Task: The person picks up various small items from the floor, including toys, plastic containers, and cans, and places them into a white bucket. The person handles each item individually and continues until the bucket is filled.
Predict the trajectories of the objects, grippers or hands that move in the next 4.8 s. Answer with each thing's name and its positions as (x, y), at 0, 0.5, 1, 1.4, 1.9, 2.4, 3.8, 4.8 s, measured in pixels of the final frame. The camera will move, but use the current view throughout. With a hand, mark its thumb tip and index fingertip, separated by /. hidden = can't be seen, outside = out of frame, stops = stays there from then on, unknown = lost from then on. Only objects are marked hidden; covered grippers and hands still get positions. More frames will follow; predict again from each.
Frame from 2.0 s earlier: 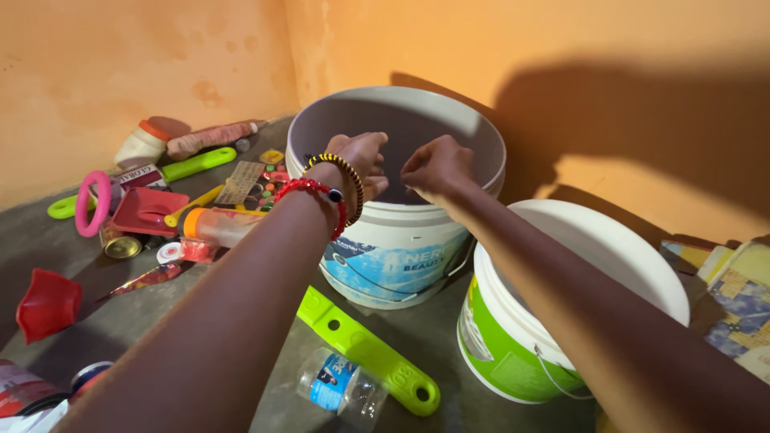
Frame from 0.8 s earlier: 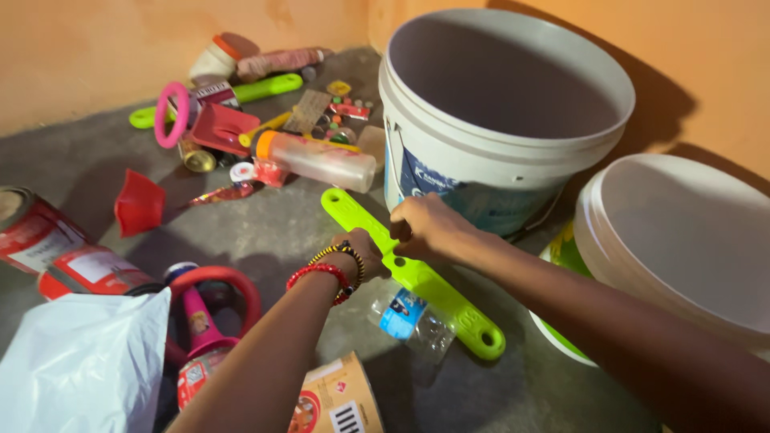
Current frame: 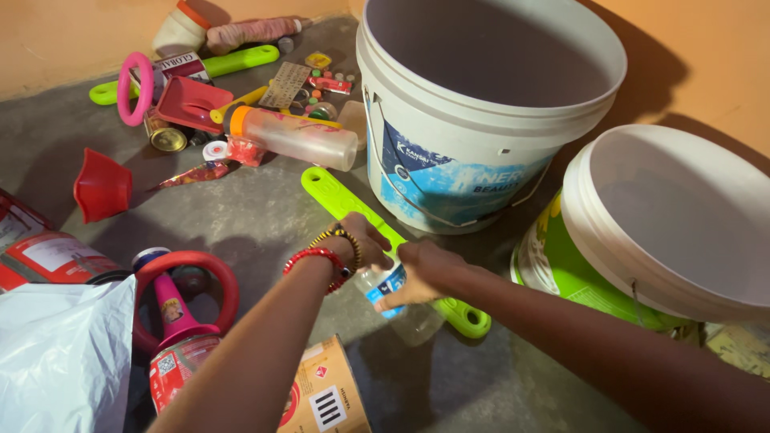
clear plastic bottle with blue label: (398, 298) (364, 209) (360, 47) outside (513, 23) (505, 50) hidden hidden
left hand: (391, 268)/(387, 253) (362, 163)/(318, 142) (347, 19)/(330, 28) outside (480, 21)/(452, 14) (478, 57)/(441, 68) (278, 126)/(235, 56) (277, 224)/(248, 148)
right hand: (384, 312)/(410, 273) (342, 205)/(378, 202) (325, 70)/(376, 42) outside (463, 56)/(519, 9) (463, 93)/(512, 41) (316, 143)/(315, 74) (320, 221)/(308, 163)

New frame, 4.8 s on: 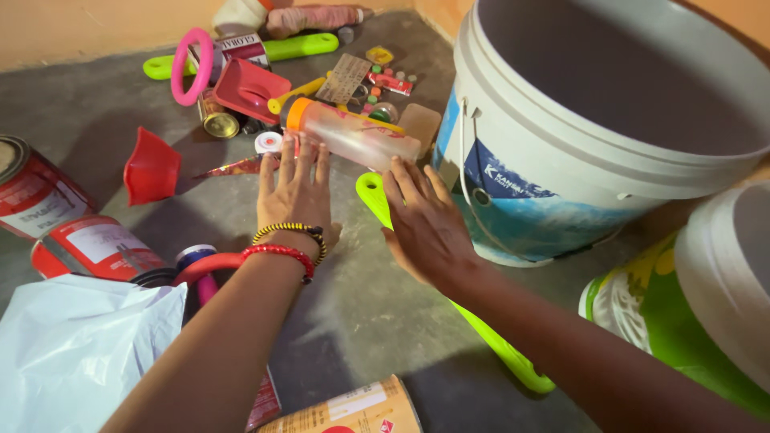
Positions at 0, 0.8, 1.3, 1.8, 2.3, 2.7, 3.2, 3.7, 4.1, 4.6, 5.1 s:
long lime green plastic strip with holes: (455, 303) (409, 233) (375, 233) (382, 243) (446, 215) (469, 80) outside outside outside outside (646, 43)
left hand: (337, 230)/(319, 144) (336, 238)/(332, 167) (331, 227)/(345, 167) (335, 185)/(348, 163) (308, 184)/(314, 151) (269, 146)/(266, 98) (385, 99)/(356, 50) outside outside (613, 7)/outside (565, 77)/(567, 49)
right hand: (386, 235)/(386, 171) (409, 258)/(421, 212) (377, 258)/(383, 211) (358, 240)/(367, 183) (378, 220)/(389, 197) (432, 108)/(444, 12) outside outside outside (662, 33)/(661, 15) (621, 78)/(616, 75)

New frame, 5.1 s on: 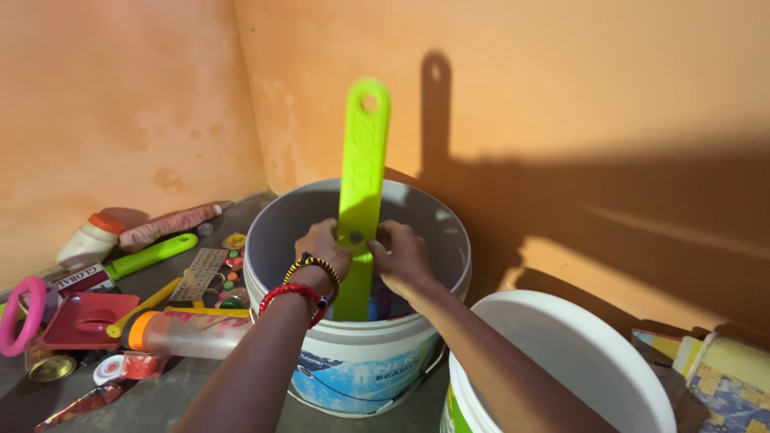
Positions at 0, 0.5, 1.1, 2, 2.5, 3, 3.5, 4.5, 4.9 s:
long lime green plastic strip with holes: (357, 231) (342, 270) (338, 252) stops
left hand: (343, 246)/(342, 225) (339, 253)/(332, 247) (263, 248)/(242, 218) (55, 425)/(18, 382) outside (56, 430)/outside (47, 431)/outside (103, 405)/(50, 376) (124, 377)/(77, 357)
right hand: (371, 242)/(374, 237) (363, 257)/(359, 251) (282, 243)/(286, 233) (132, 394)/(141, 356) outside/(160, 385) outside/(156, 382) (126, 424)/(145, 360) (176, 382)/(175, 322) (184, 370)/(177, 334)

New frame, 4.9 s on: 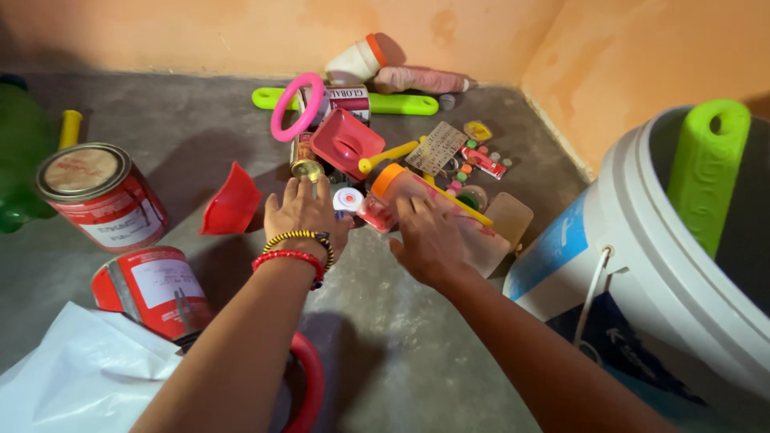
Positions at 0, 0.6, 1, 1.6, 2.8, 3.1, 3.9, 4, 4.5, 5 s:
small translucent red container: (377, 214) (365, 211) (364, 179) (571, 86) hidden hidden hidden hidden hidden hidden
shiny red foil cone: (300, 228) (300, 228) (300, 228) (300, 228) (300, 228) (300, 228) (300, 228) (300, 228) (300, 228) (283, 216)
left hand: (348, 220)/(318, 174) (350, 232)/(351, 199) (351, 207)/(346, 168) (553, 139)/(546, 73) (518, 182)/(496, 100) (390, 208)/(368, 136) (332, 242)/(313, 185) (328, 244)/(310, 191) (318, 245)/(305, 200) (322, 256)/(312, 218)
right hand: (392, 244)/(401, 204) (383, 220)/(385, 209) (386, 192)/(381, 184) (620, 80)/(621, 64) (600, 164)/(610, 153) (460, 220)/(472, 174) (369, 244)/(374, 206) (364, 241)/(371, 204) (354, 230)/(346, 201) (355, 232)/(348, 216)

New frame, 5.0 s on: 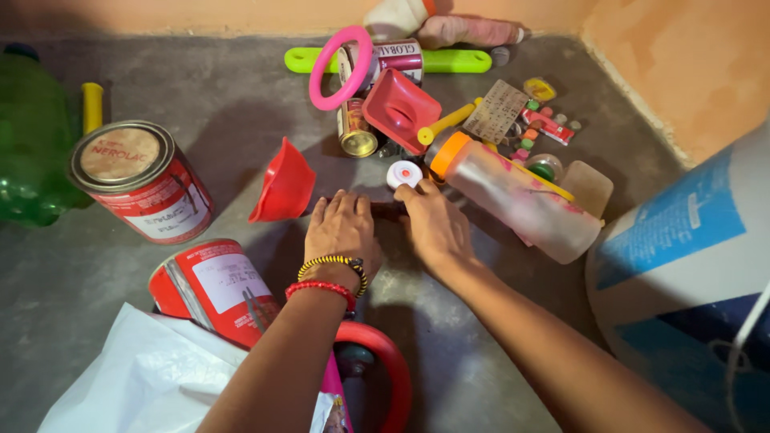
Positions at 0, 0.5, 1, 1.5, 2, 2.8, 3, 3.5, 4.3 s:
shiny red foil cone: (384, 209) (402, 214) (514, 174) outside outside hidden hidden hidden hidden
left hand: (372, 243)/(360, 199) (383, 241)/(371, 196) (429, 196)/(428, 139) (669, 100)/(661, 87) outside outside (605, 176)/(593, 84) (421, 231)/(397, 151) (382, 240)/(360, 185)
right hand: (409, 215)/(401, 196) (424, 217)/(419, 199) (511, 176)/(510, 157) outside outside outside outside (485, 236)/(490, 185) (421, 221)/(425, 176)

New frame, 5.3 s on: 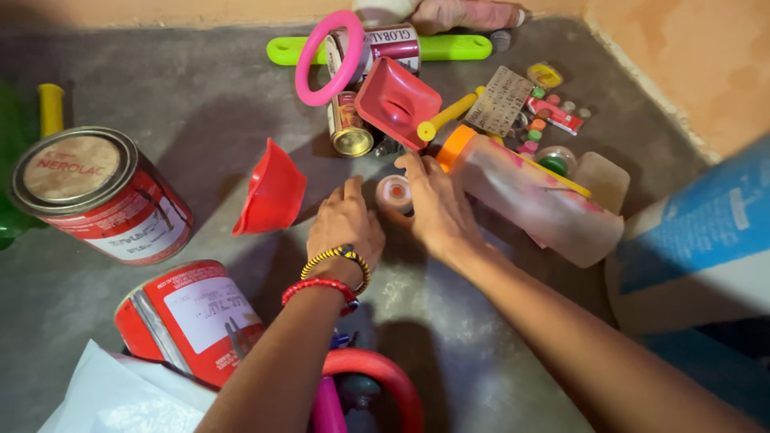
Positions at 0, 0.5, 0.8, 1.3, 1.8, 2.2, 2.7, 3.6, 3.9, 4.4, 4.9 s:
small round white jar with red dot on lid: (395, 194) (409, 171) (444, 139) (689, 37) outside outside outside hidden hidden hidden hidden
left hand: (372, 219)/(356, 181) (394, 177)/(378, 157) (422, 146)/(412, 127) (606, 53)/(580, 30) outside outside outside (522, 104)/(502, 101) (301, 166)/(294, 151) (263, 231)/(248, 190) (287, 225)/(261, 182)
right hand: (390, 208)/(402, 164) (395, 196)/(415, 161) (436, 168)/(460, 123) (769, 63)/outside outside outside outside outside (502, 188)/(503, 190) (380, 256)/(388, 244) (377, 266)/(383, 254)

